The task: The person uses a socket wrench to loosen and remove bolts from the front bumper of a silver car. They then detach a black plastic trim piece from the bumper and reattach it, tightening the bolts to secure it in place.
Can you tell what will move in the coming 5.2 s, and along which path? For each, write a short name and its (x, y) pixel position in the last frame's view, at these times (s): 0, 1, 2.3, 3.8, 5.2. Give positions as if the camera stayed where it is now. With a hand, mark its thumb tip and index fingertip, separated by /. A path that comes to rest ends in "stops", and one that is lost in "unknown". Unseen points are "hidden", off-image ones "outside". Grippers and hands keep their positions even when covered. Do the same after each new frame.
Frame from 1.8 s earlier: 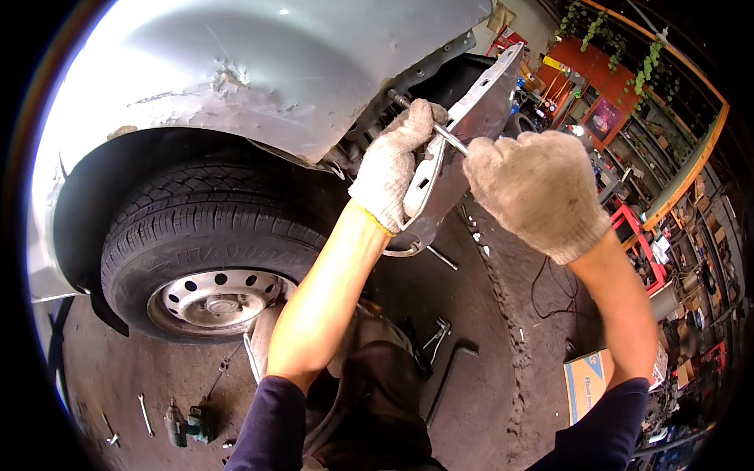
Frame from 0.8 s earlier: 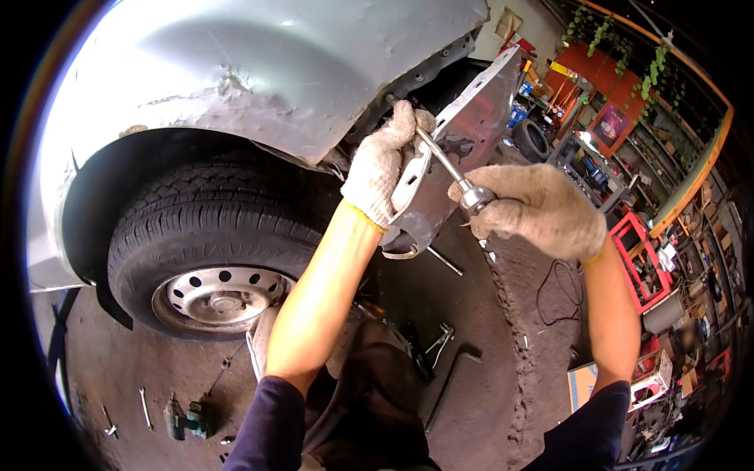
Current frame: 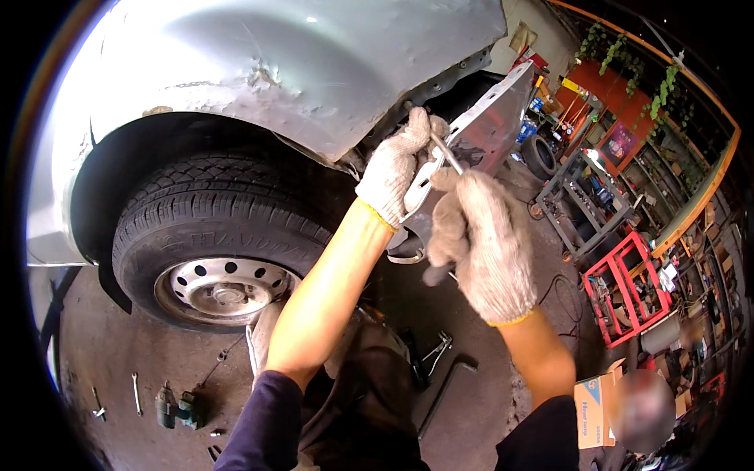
chrome socket wrench with extension: (456, 167) (487, 171) (468, 162) (471, 175) (465, 154)
left hand: (416, 105)/(441, 127) (428, 105)/(449, 124) (420, 103)/(435, 120) (440, 113)/(458, 143) (431, 107)/(451, 128)
right hand: (471, 184)/(443, 201) (505, 184)/(471, 169) (470, 177)/(469, 157) (470, 183)/(475, 183) (473, 173)/(468, 204)

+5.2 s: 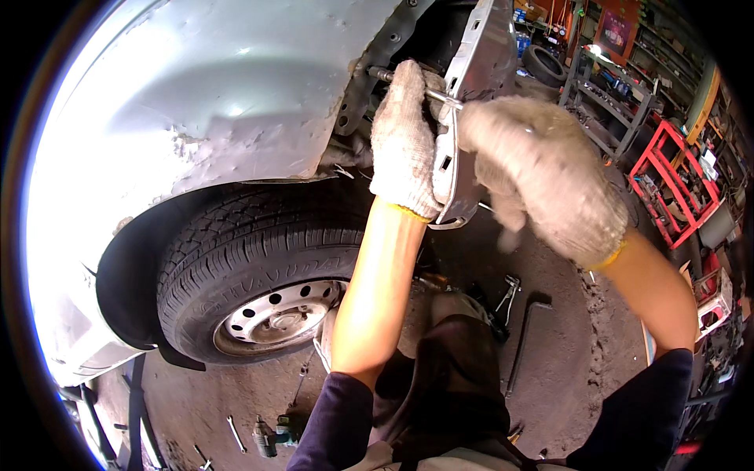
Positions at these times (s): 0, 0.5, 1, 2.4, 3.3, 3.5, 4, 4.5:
chrome socket wrench with extension: (456, 104) (482, 117) (477, 133) (478, 117) (487, 121) (471, 110) (473, 125) (483, 121)
silver front bumper: (478, 85) (478, 85) (478, 85) (478, 85) (484, 67) (472, 75) (464, 83) (468, 79)
left hand: (396, 64)/(429, 78) (392, 57)/(426, 73) (388, 61)/(420, 80) (392, 58)/(420, 64) (463, 90)/(440, 102) (473, 129)/(433, 111) (454, 116)/(394, 67) (455, 119)/(415, 87)
right hand: (473, 127)/(482, 163) (448, 122)/(470, 115) (467, 150)/(474, 103) (486, 165)/(512, 130) (485, 145)/(507, 128) (486, 134)/(508, 124) (483, 129)/(484, 159) (478, 128)/(495, 115)

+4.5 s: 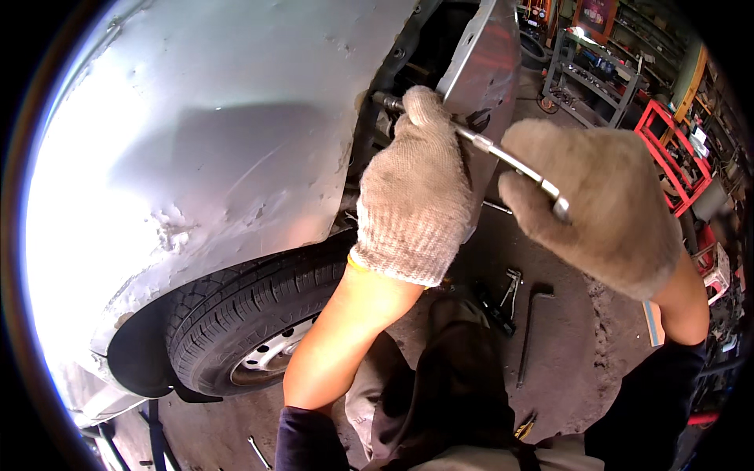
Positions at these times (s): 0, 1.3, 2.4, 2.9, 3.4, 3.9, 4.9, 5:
chrome socket wrench with extension: (507, 158) (476, 157) (463, 139) (480, 170) (478, 169) (480, 159) (473, 170) (471, 168)
left hand: (471, 148)/(425, 113) (437, 130)/(421, 114) (443, 126)/(424, 114) (454, 119)/(424, 108) (456, 117)/(431, 106) (446, 121)/(429, 105) (452, 130)/(434, 113) (446, 129)/(428, 113)
right hand: (507, 174)/(524, 157) (497, 181)/(510, 182) (531, 179)/(520, 144) (502, 169)/(485, 177) (499, 213)/(474, 163) (508, 161)/(471, 151) (498, 191)/(465, 158) (491, 185)/(465, 150)

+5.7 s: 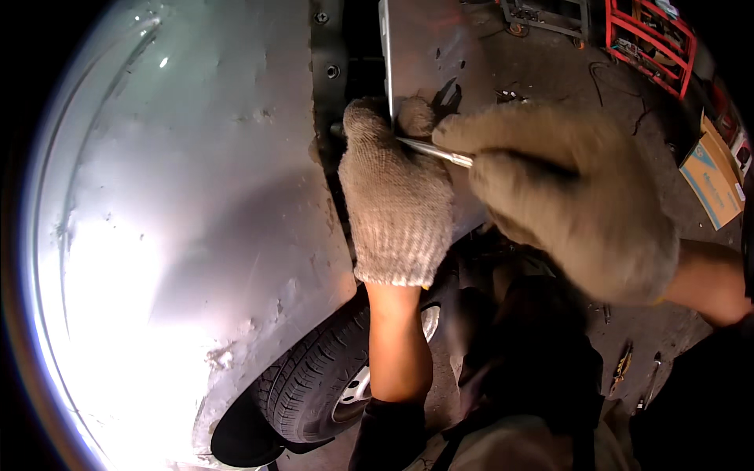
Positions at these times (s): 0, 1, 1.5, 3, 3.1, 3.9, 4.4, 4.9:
chrome socket wrench with extension: (462, 160) (475, 158) (458, 148) (491, 146) (492, 145) (483, 123) (484, 100) (425, 130)
silver front bumper: (441, 82) (436, 66) (436, 73) (438, 78) (439, 79) (435, 74) (424, 67) (432, 76)
left hand: (418, 126)/(395, 116) (412, 115)/(386, 111) (424, 117)/(389, 106) (408, 123)/(382, 122) (407, 123)/(381, 124) (402, 120)/(375, 113) (394, 112)/(376, 110) (412, 134)/(342, 128)
right hand: (480, 174)/(448, 147) (464, 199)/(438, 143) (479, 151)/(450, 140) (487, 194)/(472, 93) (495, 195)/(479, 102) (518, 188)/(463, 117) (515, 166)/(469, 102) (492, 157)/(465, 137)

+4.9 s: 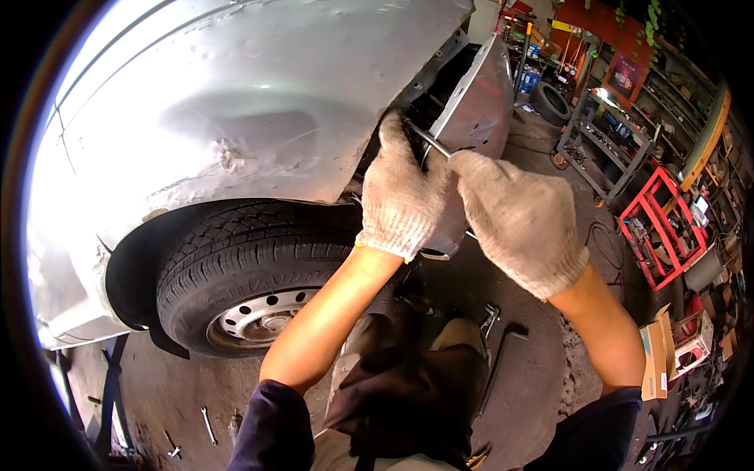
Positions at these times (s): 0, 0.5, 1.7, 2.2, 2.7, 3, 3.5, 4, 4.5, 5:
chrome socket wrench with extension: (444, 151) (453, 139) (442, 152) (445, 150) (428, 156) (432, 154) (441, 149) (459, 151) (465, 159) (460, 150)
silver front bumper: (470, 130) (473, 123) (472, 124) (463, 121) (466, 132) (467, 130) (462, 126) (465, 156) stops
left hand: (433, 151)/(397, 118) (401, 124)/(412, 123) (385, 113)/(406, 106) (385, 111)/(406, 107) (384, 114)/(402, 100) (382, 112)/(401, 98) (391, 113)/(403, 107) (399, 110)/(412, 109) (399, 110)/(415, 111) (399, 107)/(411, 106)
right hand: (471, 185)/(464, 163) (480, 151)/(474, 138) (470, 180)/(463, 166) (471, 170)/(462, 155) (459, 196)/(450, 178) (461, 189)/(449, 170) (458, 173)/(452, 159) (467, 164)/(459, 149) (461, 174)/(474, 178) (461, 172)/(462, 178)

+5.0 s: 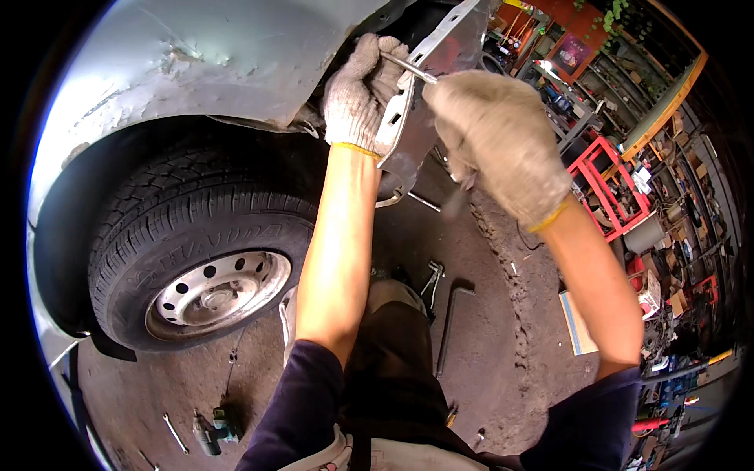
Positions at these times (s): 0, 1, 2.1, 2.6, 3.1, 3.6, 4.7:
silver front bumper: (424, 94) (424, 93) (434, 84) (432, 78) (433, 78) (436, 74) (421, 66)
left hand: (360, 38)/(373, 39) (362, 38)/(380, 41) (369, 37)/(382, 44) (360, 34)/(388, 51) (357, 35)/(387, 47) (360, 36)/(388, 45) (335, 41)/(359, 38)
right hand: (436, 96)/(434, 103) (442, 80)/(436, 92) (433, 106)/(436, 119) (433, 98)/(430, 118) (439, 95)/(446, 99) (437, 95)/(453, 94) (459, 96)/(457, 97)

